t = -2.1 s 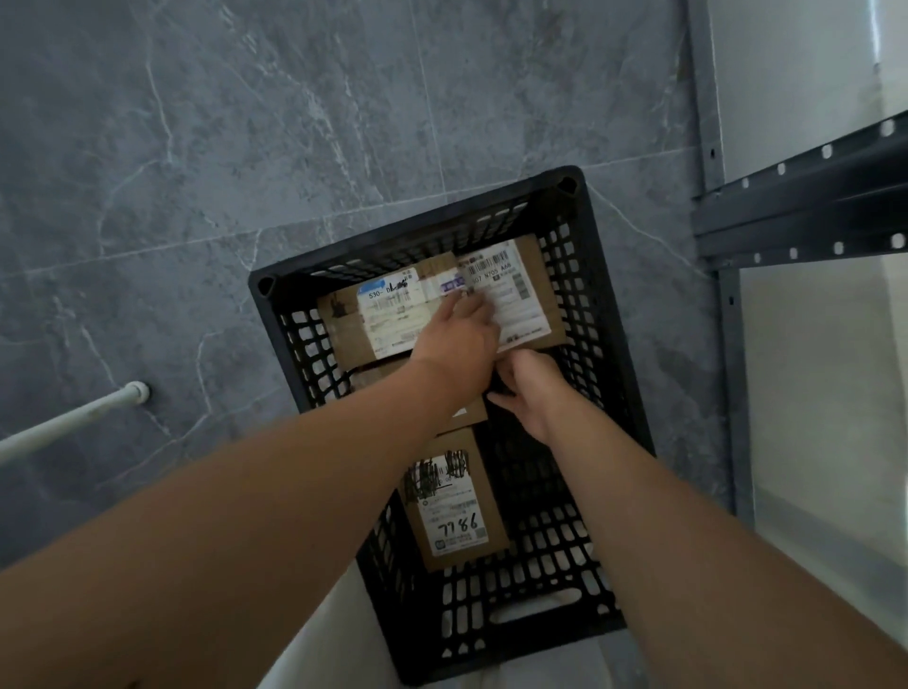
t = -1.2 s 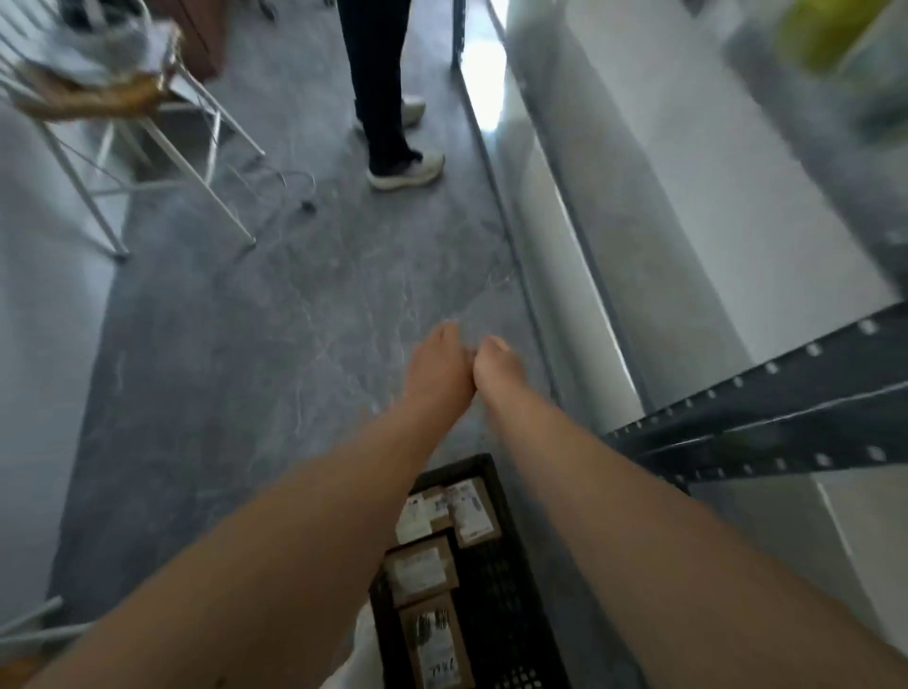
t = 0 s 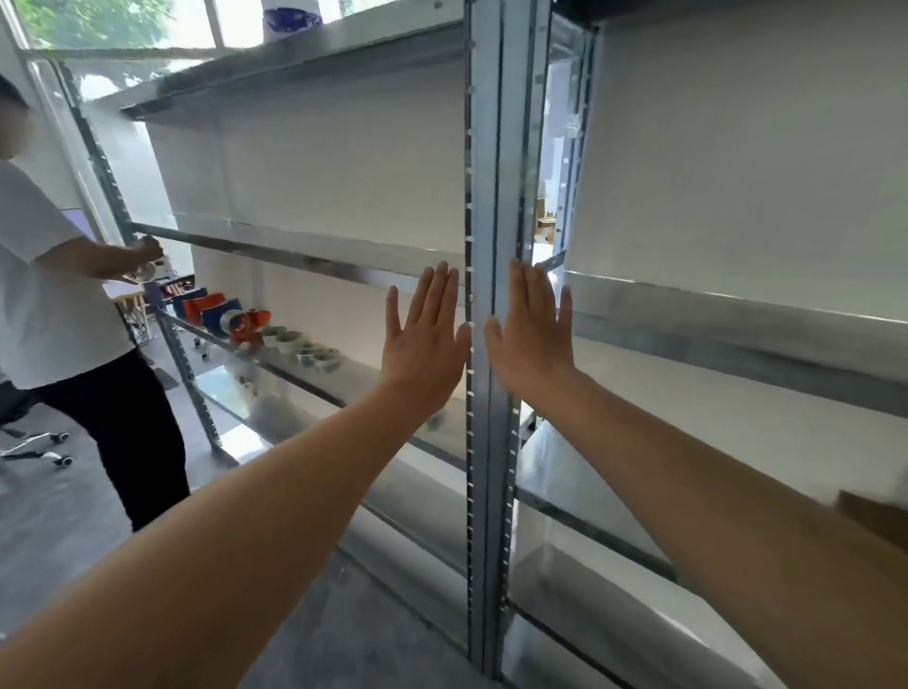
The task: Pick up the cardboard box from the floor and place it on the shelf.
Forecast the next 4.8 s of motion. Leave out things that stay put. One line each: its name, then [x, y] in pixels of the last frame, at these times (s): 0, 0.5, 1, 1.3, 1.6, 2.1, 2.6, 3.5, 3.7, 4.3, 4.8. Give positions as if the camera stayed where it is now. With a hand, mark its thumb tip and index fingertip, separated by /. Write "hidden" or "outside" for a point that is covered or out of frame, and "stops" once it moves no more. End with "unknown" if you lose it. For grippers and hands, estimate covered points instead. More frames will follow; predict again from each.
left hand: [463, 319]/[444, 267] outside/[899, 233] unknown
right hand: [492, 310]/[520, 256] outside unknown

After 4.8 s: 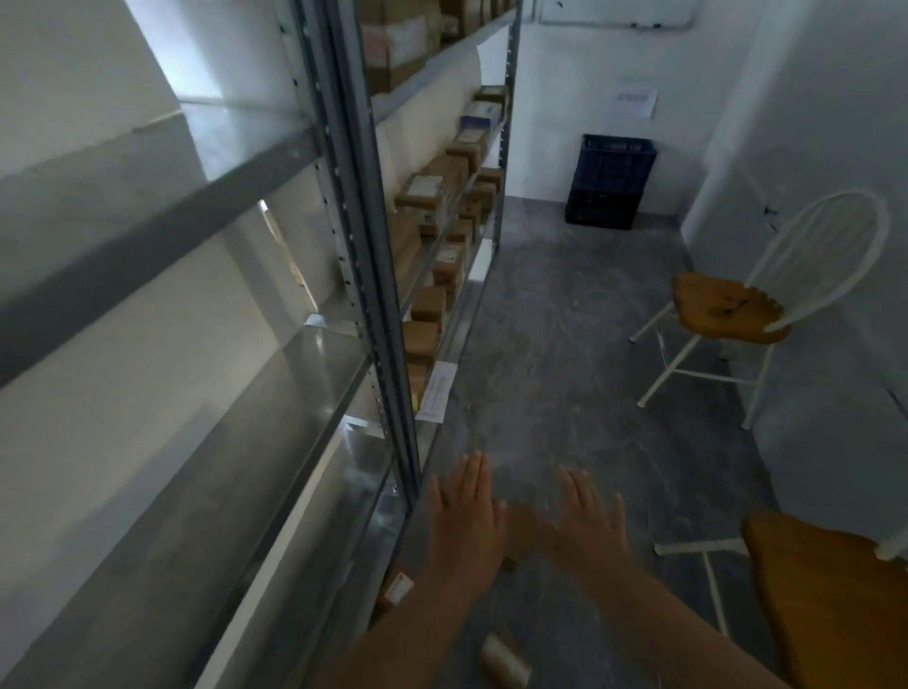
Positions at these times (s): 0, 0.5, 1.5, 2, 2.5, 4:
small cardboard box with red edge and white label: [505, 662] [505, 662] [505, 662] [498, 630] [448, 541] hidden
left hand: [504, 498]/[485, 454] [490, 531]/[466, 499] unknown
right hand: [536, 509]/[557, 463] [505, 484]/[509, 465] unknown

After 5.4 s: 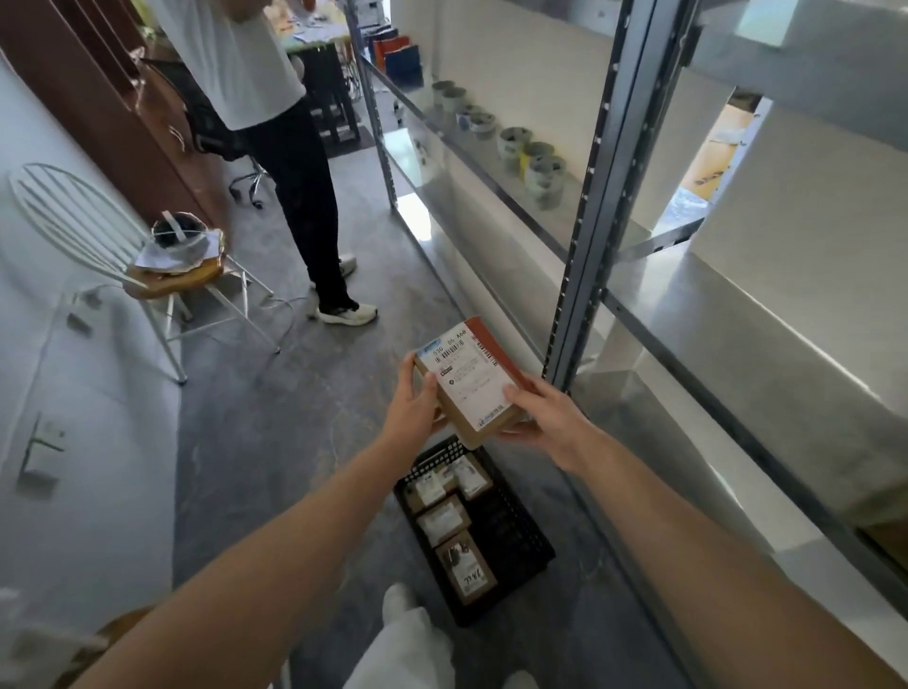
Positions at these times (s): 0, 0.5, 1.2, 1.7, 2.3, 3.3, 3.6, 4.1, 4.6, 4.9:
small cardboard box with red edge and white label: [472, 379] [464, 359] [472, 430] [486, 495] [489, 528] [491, 512] [491, 512] [491, 482] hidden hidden
left hand: [435, 373]/[422, 350] [434, 355]/[432, 347] [446, 411]/[448, 412] [458, 478]/[463, 481] [467, 511]/[469, 513] [472, 497]/[473, 501] [476, 515]/[472, 498] [499, 447]/[500, 448] [564, 139]/[569, 94] outside
right hand: [498, 394]/[499, 377] [482, 363]/[503, 369] [494, 446]/[495, 453] [487, 515]/[498, 515] [495, 548]/[495, 552] [496, 537]/[494, 541] [495, 537]/[491, 542] [501, 461]/[497, 467] [575, 162]/[591, 144] outside

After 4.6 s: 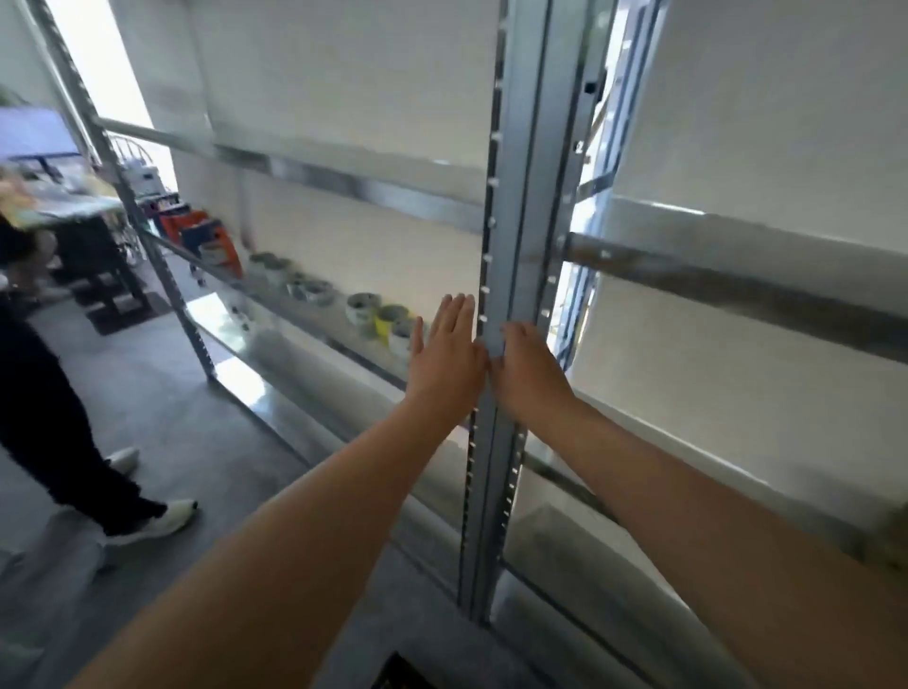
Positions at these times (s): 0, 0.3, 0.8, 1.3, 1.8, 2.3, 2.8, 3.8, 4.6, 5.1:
left hand: [474, 334]/[464, 289] [476, 135]/[463, 64] [585, 144]/[589, 41] unknown
right hand: [492, 354]/[498, 332] [548, 136]/[567, 73] [613, 162]/[675, 38] unknown

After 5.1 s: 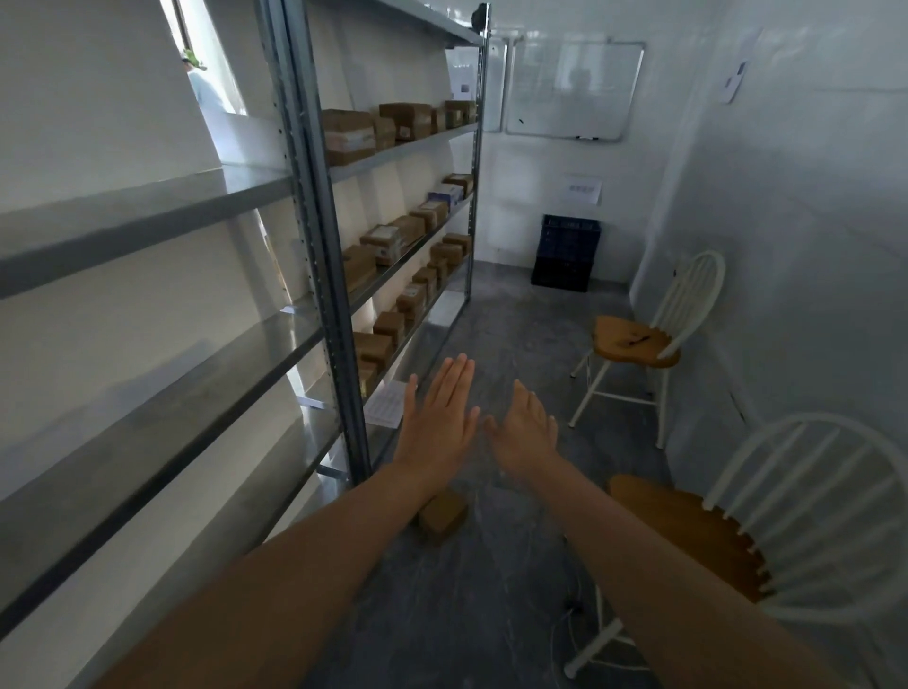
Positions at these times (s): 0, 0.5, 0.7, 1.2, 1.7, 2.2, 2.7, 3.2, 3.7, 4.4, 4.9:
left hand: [472, 401]/[464, 356] [334, 380]/[325, 347] [310, 389]/[305, 358] [305, 383]/[300, 360] [323, 358]/[315, 339] [358, 376]/[348, 360] [348, 370]/[345, 355] [329, 390]/[330, 379] [331, 439]/[331, 431] [334, 530]/[328, 529] [333, 542]/[334, 545]
right hand: [488, 413]/[522, 379] [369, 401]/[396, 364] [343, 400]/[372, 367] [331, 392]/[357, 366] [360, 370]/[376, 355] [371, 375]/[387, 372] [365, 374]/[381, 376] [348, 388]/[367, 387] [360, 434]/[378, 435] [364, 526]/[377, 522] [363, 553]/[358, 556]

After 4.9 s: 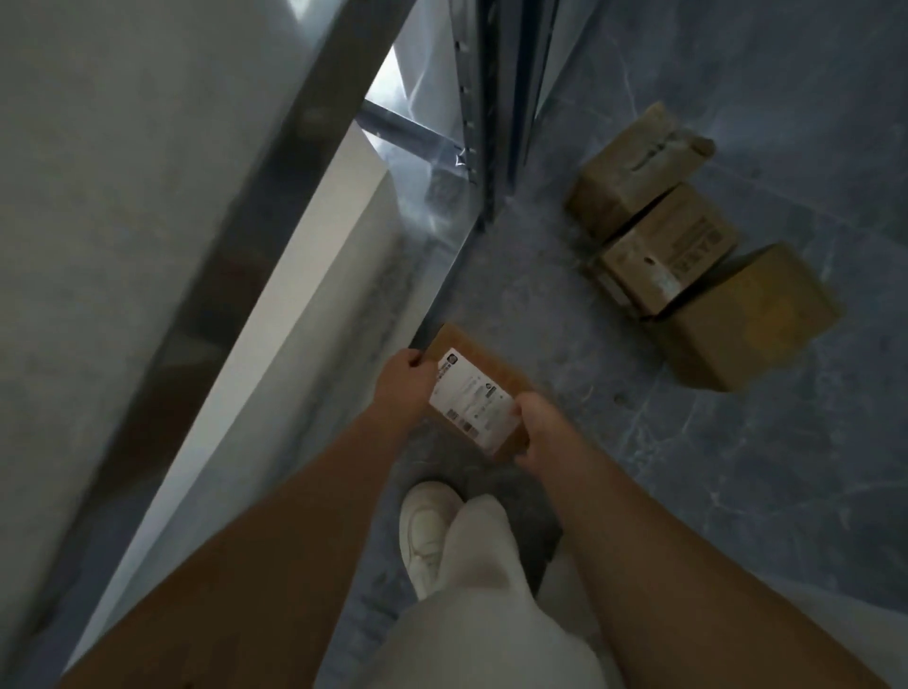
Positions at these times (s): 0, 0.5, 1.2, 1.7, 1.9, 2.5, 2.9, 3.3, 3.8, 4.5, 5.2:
flat brown cardboard box with white label: [475, 395] [888, 409] hidden hidden hidden hidden hidden hidden hidden hidden hidden
left hand: [432, 366]/[437, 370] [712, 310]/[703, 266] unknown
right hand: [513, 411]/[499, 410] outside unknown

